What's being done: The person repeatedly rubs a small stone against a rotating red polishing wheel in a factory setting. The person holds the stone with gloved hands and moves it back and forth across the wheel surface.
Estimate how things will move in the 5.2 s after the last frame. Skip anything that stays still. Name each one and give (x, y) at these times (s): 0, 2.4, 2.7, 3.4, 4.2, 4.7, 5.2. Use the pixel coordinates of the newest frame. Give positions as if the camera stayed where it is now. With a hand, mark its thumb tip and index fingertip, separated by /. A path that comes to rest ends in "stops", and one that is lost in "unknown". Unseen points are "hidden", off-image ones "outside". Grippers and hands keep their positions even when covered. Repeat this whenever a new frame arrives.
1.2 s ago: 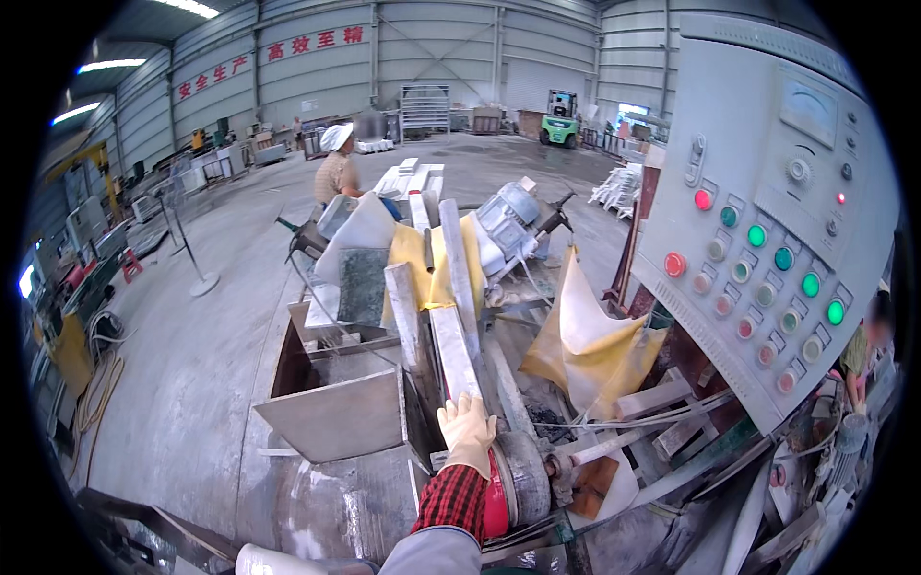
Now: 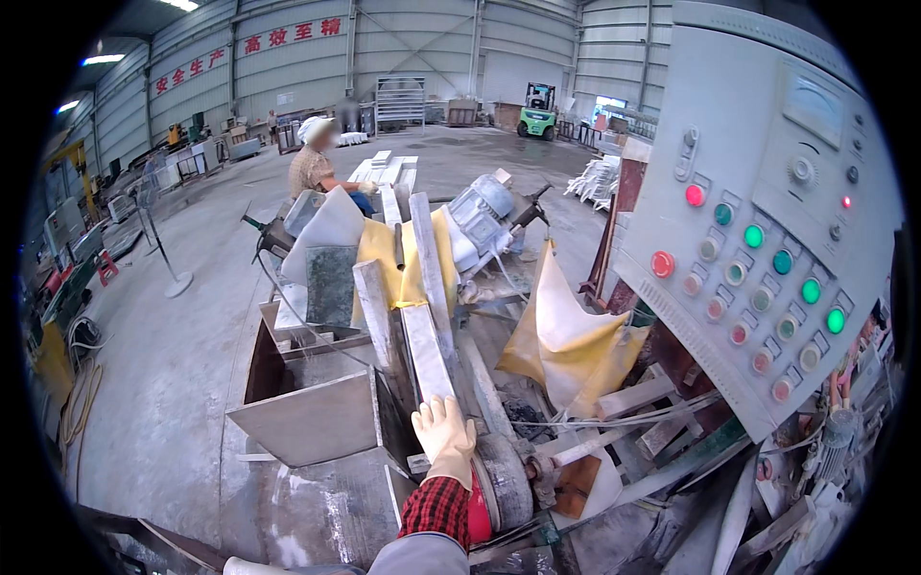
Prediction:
small white stone tile: (440, 402) outside hidden hidden hidden hidden hidden
left hand: (470, 422)/(448, 398) (541, 561)/(544, 554) (549, 558)/(552, 548) (501, 459)/(484, 422) (477, 421)/(460, 395) (476, 423)/(462, 397) (471, 431)/(467, 411)

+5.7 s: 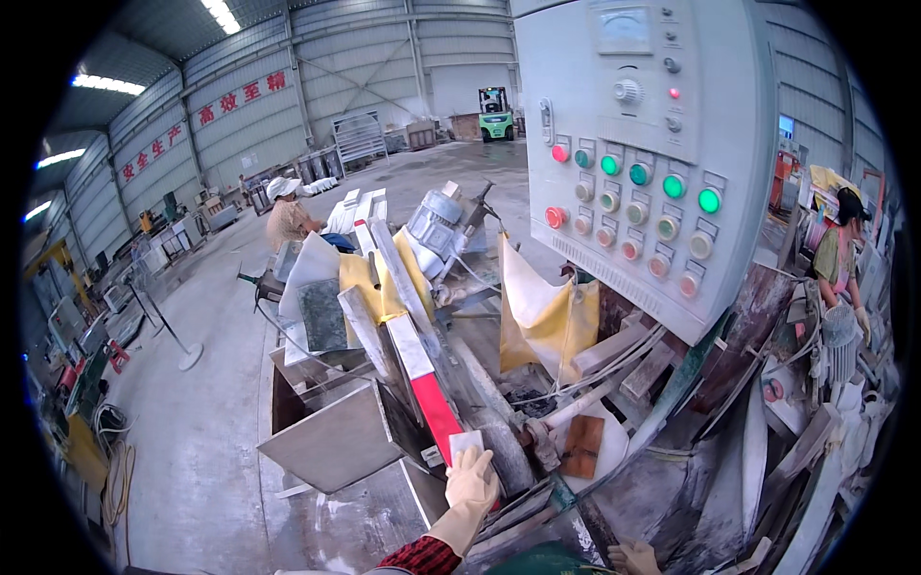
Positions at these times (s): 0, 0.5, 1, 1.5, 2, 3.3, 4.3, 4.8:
small white stone tile: (468, 450) (668, 498) outside outside outside hidden hidden hidden
left hand: (495, 473)/(493, 453) (637, 528)/(656, 497) (481, 444)/(468, 417) (463, 457)/(468, 435) (485, 471)/(457, 441) (463, 395)/(440, 372) (465, 392)/(446, 369) (469, 399)/(456, 379)
right hand: (621, 544)/(615, 545) (658, 512)/(668, 490) outside outside outside (609, 507)/(613, 491) (590, 508)/(592, 495) (597, 516)/(594, 511)

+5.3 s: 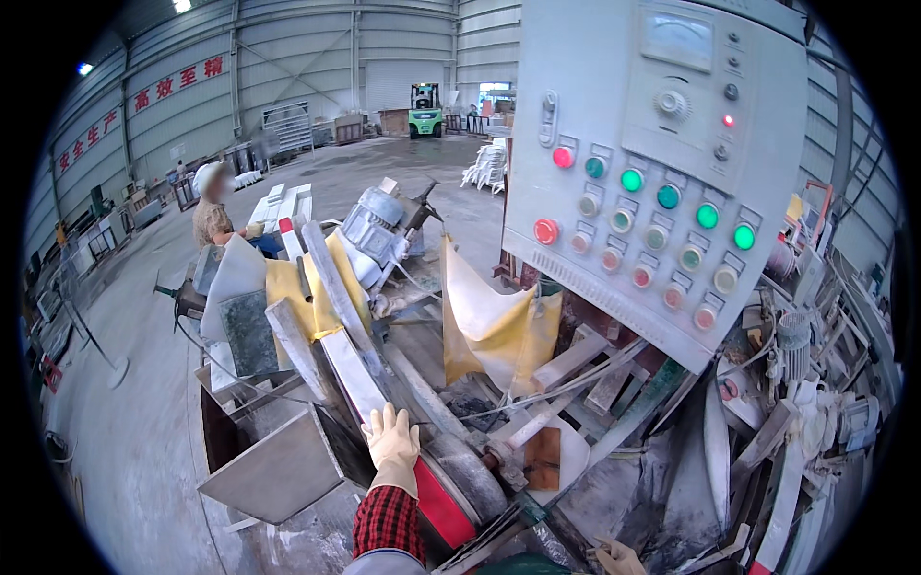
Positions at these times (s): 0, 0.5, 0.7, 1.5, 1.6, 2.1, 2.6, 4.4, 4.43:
small white stone tile: (380, 420) (403, 450) (411, 475) (737, 549) (746, 567) (749, 574) outside hidden hidden
left hand: (415, 429)/(402, 412) (433, 468)/(423, 449) (444, 492)/(437, 470) (591, 539)/(606, 511) (589, 538)/(603, 512) (598, 545)/(610, 524) (571, 537)/(575, 521) (410, 418)/(387, 395) (410, 419)/(387, 396)
right hand: (599, 551)/(595, 544) (587, 560)/(583, 548) (577, 552)/(570, 541) (723, 555)/(746, 552) (735, 567)/(754, 569) outside (745, 573)/(751, 569) (578, 526)/(575, 513) (578, 527)/(575, 513)

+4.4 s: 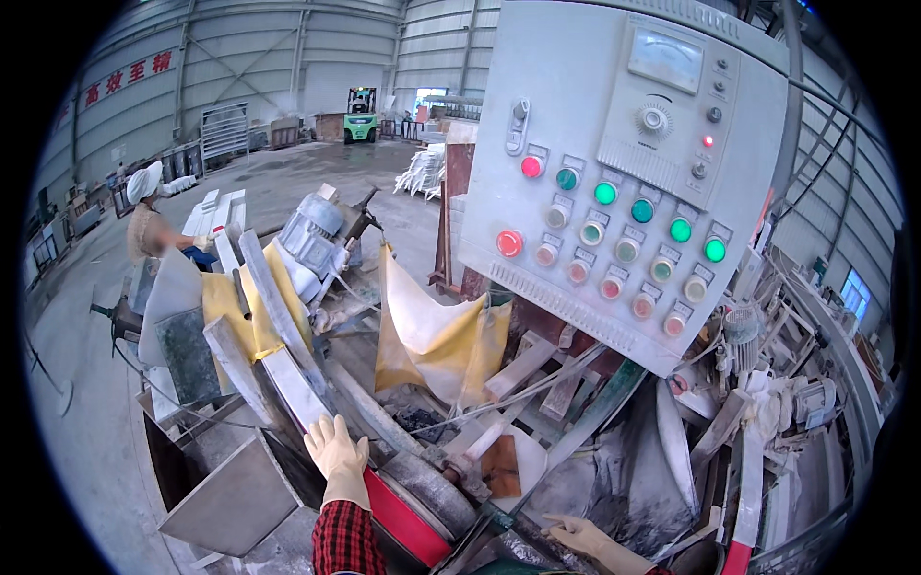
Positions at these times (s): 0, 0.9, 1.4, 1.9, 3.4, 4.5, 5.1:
small white stone tile: (319, 424) (326, 434) (336, 438) hidden (729, 546) hidden hidden
left hand: (364, 441)/(338, 419) (368, 446)/(347, 427) (374, 450)/(355, 430) (386, 479)/(378, 463) (590, 542)/(600, 524) (441, 488)/(434, 466) (420, 480)/(408, 468)
right hand: (552, 531)/(545, 518) (572, 543)/(566, 531) (571, 551)/(566, 538) (557, 554)/(554, 538) (720, 549)/(731, 561) (569, 529)/(564, 512) (513, 528)/(505, 513)

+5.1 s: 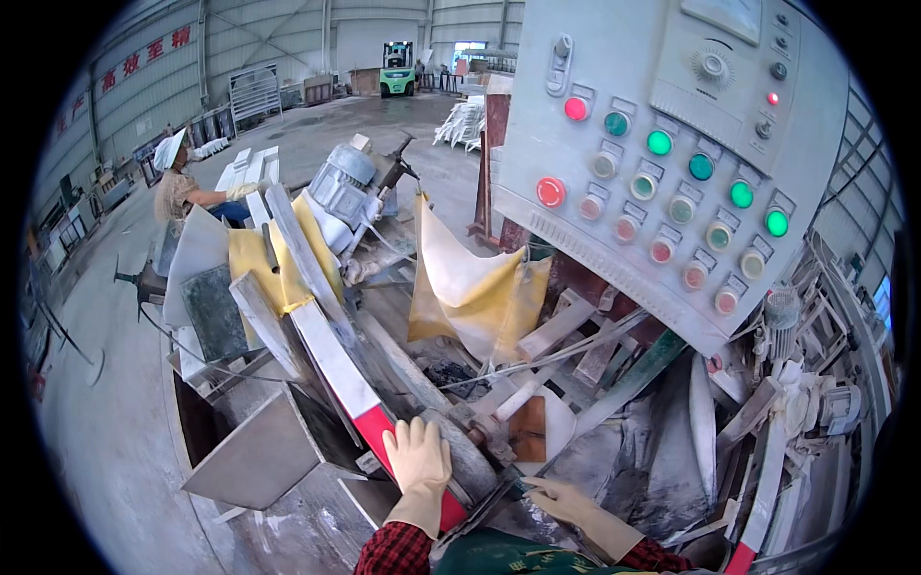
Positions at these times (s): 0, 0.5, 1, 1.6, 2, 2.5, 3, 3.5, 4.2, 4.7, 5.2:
small white stone tile: hidden hidden (360, 392) (363, 398) (363, 406) (392, 448) (414, 437) (664, 498) (737, 543) (740, 544) hidden
left hand: (446, 441)/(435, 428) (463, 453)/(455, 433) (466, 458)/(443, 441) (463, 458)/(450, 439) (482, 472)/(477, 446) (489, 474)/(482, 453) (488, 477)/(478, 460) (480, 489)/(477, 464) (479, 473)/(470, 452) (463, 471)/(455, 453) (458, 470)/(449, 450)
right hand: (535, 497)/(528, 481) (444, 439)/(438, 412) (357, 420)/(361, 390) (370, 431)/(366, 401) (377, 438)/(373, 413) (414, 478)/(416, 432) (429, 471)/(427, 411) (670, 500)/(665, 495) (732, 544)/(741, 547) (740, 551)/(739, 553) (666, 492)/(668, 481)

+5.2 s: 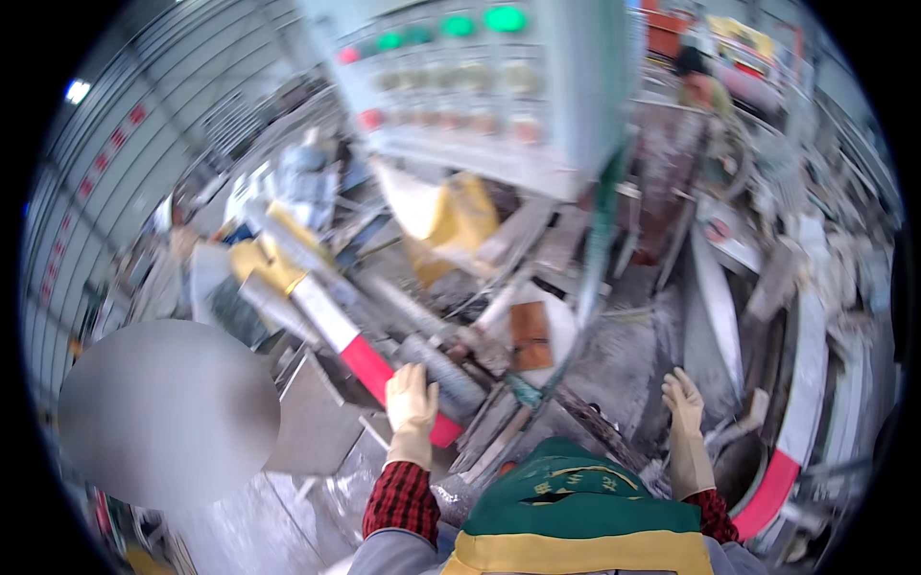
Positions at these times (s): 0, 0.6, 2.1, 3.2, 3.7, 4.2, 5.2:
small white stone tile: hidden (347, 341) (353, 346) (401, 393) (650, 385) (773, 451) hidden
left hand: (433, 384)/(420, 367) (374, 337)/(337, 335) (377, 343)/(350, 335) (417, 394)/(396, 377) (614, 433)/(625, 390) (592, 432)/(595, 409) (460, 371)/(458, 362)
right hand: (674, 384)/(677, 371) (584, 388)/(584, 374) (598, 424)/(598, 411) (588, 419)/(583, 408) (648, 400)/(673, 375) (764, 449)/(781, 466) (722, 395)/(732, 387)

